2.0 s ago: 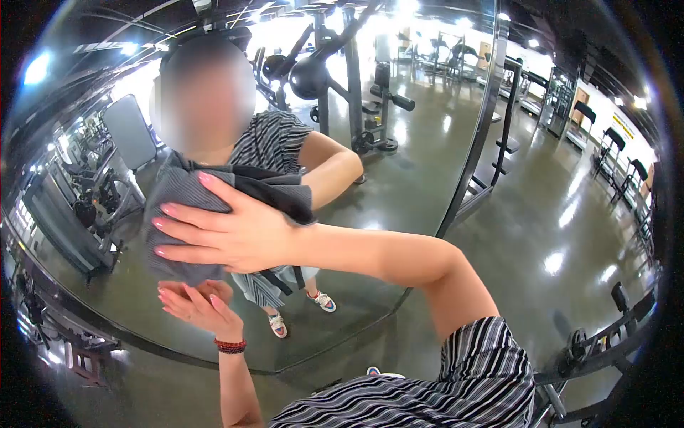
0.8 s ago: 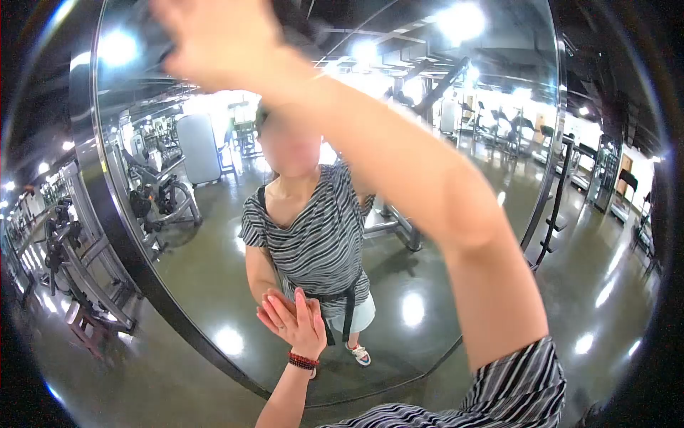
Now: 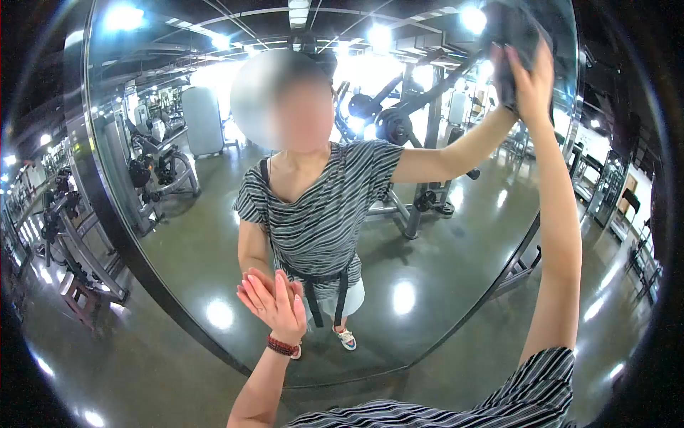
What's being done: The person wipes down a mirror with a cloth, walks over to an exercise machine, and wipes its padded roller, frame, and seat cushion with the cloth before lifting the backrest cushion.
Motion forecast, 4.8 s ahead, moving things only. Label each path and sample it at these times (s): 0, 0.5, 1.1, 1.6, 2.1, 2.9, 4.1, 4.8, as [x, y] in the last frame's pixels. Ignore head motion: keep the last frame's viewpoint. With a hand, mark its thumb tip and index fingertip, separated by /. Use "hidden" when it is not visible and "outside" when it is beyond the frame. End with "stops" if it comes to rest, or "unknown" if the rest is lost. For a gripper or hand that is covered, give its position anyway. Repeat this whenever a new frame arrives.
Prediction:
dark gray cloth: [526, 59] [533, 105] [154, 219] [483, 131] [537, 203] [192, 244] [555, 164] [475, 234]
right hand: [508, 52]/[528, 30] [525, 106]/[545, 96] [158, 248]/[126, 229] [449, 139]/[490, 92] [538, 198]/[545, 195] [198, 268]/[164, 241] [559, 150]/[564, 150] unknown

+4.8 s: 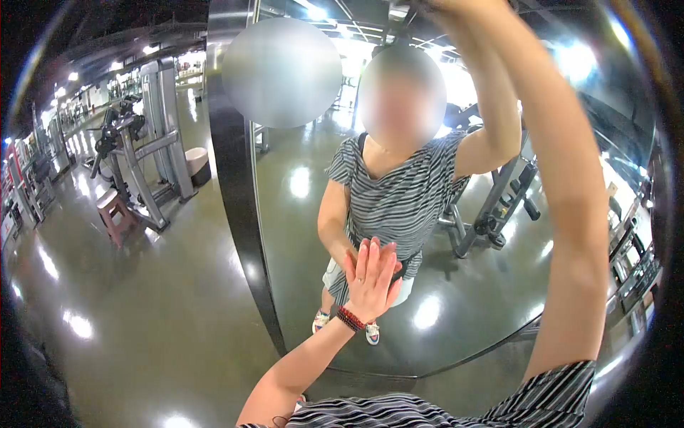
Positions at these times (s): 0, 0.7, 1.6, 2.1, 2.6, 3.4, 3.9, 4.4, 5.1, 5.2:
dark gray cloth: [538, 257] [408, 292] [412, 326] [501, 319] [444, 341] [275, 316] [219, 305] [153, 258] [106, 245] [107, 244]

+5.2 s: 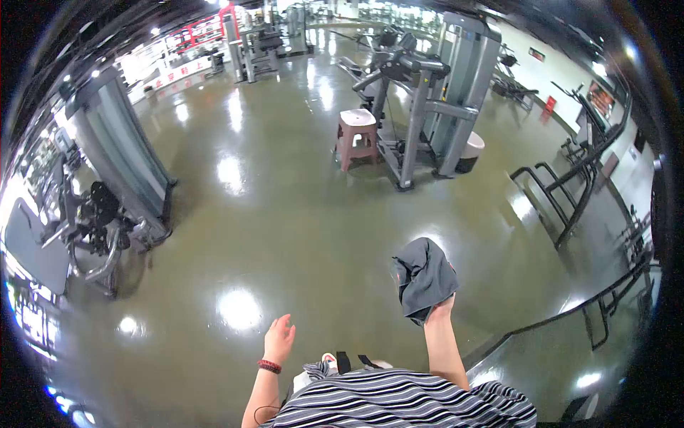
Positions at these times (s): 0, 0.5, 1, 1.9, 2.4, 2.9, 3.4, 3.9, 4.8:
dark gray cloth: [423, 278] [434, 246] [450, 176] [455, 136] [453, 135] [416, 107] [350, 90] [321, 88] [310, 68]
left hand: [293, 329]/[289, 317] [322, 276]/[321, 268] [360, 208]/[358, 203] [387, 138]/[387, 136] [398, 128]/[398, 128] [397, 111]/[396, 112] [341, 89]/[342, 92] [315, 87]/[315, 88] [292, 75]/[293, 76]
right hand: [449, 265]/[431, 250] [453, 236]/[442, 226] [463, 170]/[453, 161] [467, 133]/[461, 130] [464, 132]/[458, 130] [422, 102]/[416, 104] [355, 86]/[352, 88] [327, 86]/[324, 87] [316, 65]/[312, 66]

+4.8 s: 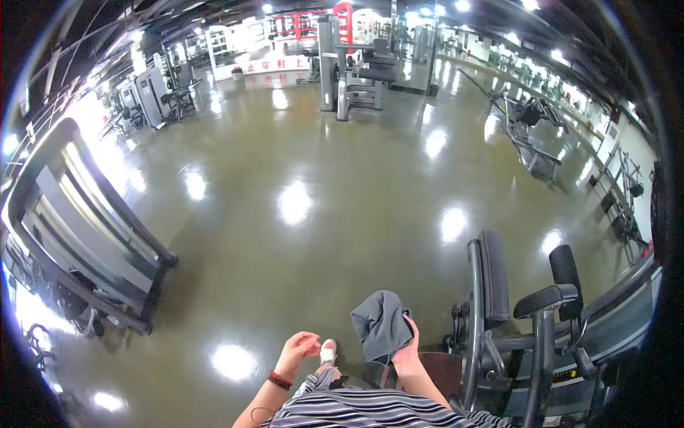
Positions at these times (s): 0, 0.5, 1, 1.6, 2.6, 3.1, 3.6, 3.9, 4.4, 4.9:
dark gray cloth: [382, 324] [409, 219] [408, 177] [413, 136] [403, 102] [401, 85] [397, 85] [398, 78] [395, 78] [379, 62]
left hand: [313, 338]/[318, 336] [382, 216]/[383, 213] [399, 171]/[400, 172] [405, 134]/[405, 134] [392, 100]/[394, 102] [392, 84]/[394, 86] [383, 85]/[385, 87] [376, 79]/[377, 80] [368, 72]/[369, 73] [362, 67]/[362, 68]
right hand: [407, 316]/[395, 312] [430, 218]/[422, 216] [423, 178]/[416, 178] [425, 134]/[419, 135] [412, 102]/[409, 102] [408, 86]/[404, 87] [403, 83]/[401, 84] [402, 76]/[401, 76] [398, 76]/[397, 77] [379, 63]/[379, 62]

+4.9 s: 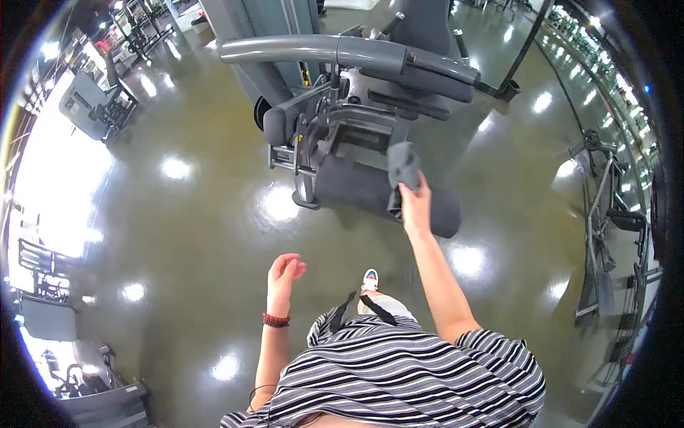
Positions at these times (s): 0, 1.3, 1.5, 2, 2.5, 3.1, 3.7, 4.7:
dark gray cloth: [403, 174] [367, 172] [367, 171] [446, 188] [359, 167] [444, 189] [358, 167] [341, 161]
left hand: [294, 262]/[298, 257] [349, 157]/[345, 156] [349, 154]/[344, 152] [342, 181]/[338, 161] [332, 189]/[334, 171] [348, 158]/[341, 157] [332, 185]/[332, 165] [328, 182]/[322, 161]
right hand: [400, 186]/[407, 168] [361, 168]/[370, 159] [361, 167]/[370, 159] [439, 193]/[448, 184] [353, 167]/[359, 156] [435, 191]/[446, 183] [352, 170]/[359, 154] [333, 165]/[341, 149]

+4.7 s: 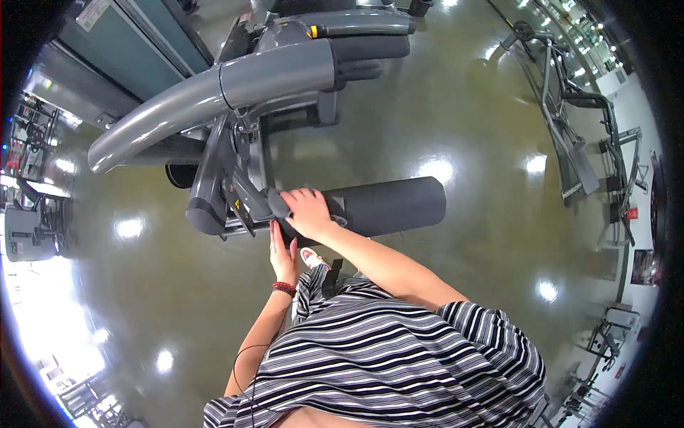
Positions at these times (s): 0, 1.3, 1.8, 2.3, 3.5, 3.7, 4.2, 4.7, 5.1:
dark gray cloth: [294, 208] [374, 189] [371, 195] [344, 195] [391, 188] [415, 183] [292, 207] [424, 177] [275, 184]
left hand: [293, 239]/[275, 221] [288, 194]/[279, 191] [289, 235]/[281, 219] [280, 198]/[268, 190] [283, 195]/[274, 191] [287, 197]/[282, 194] [282, 222]/[271, 207] [285, 205]/[277, 196] [237, 233]/[237, 223]
right hand: [288, 217]/[288, 194] [370, 195]/[377, 180] [364, 203]/[368, 182] [339, 201]/[346, 185] [389, 192]/[393, 179] [411, 190]/[417, 174] [291, 217]/[289, 193] [424, 179]/[430, 174] [283, 180]/[281, 171]

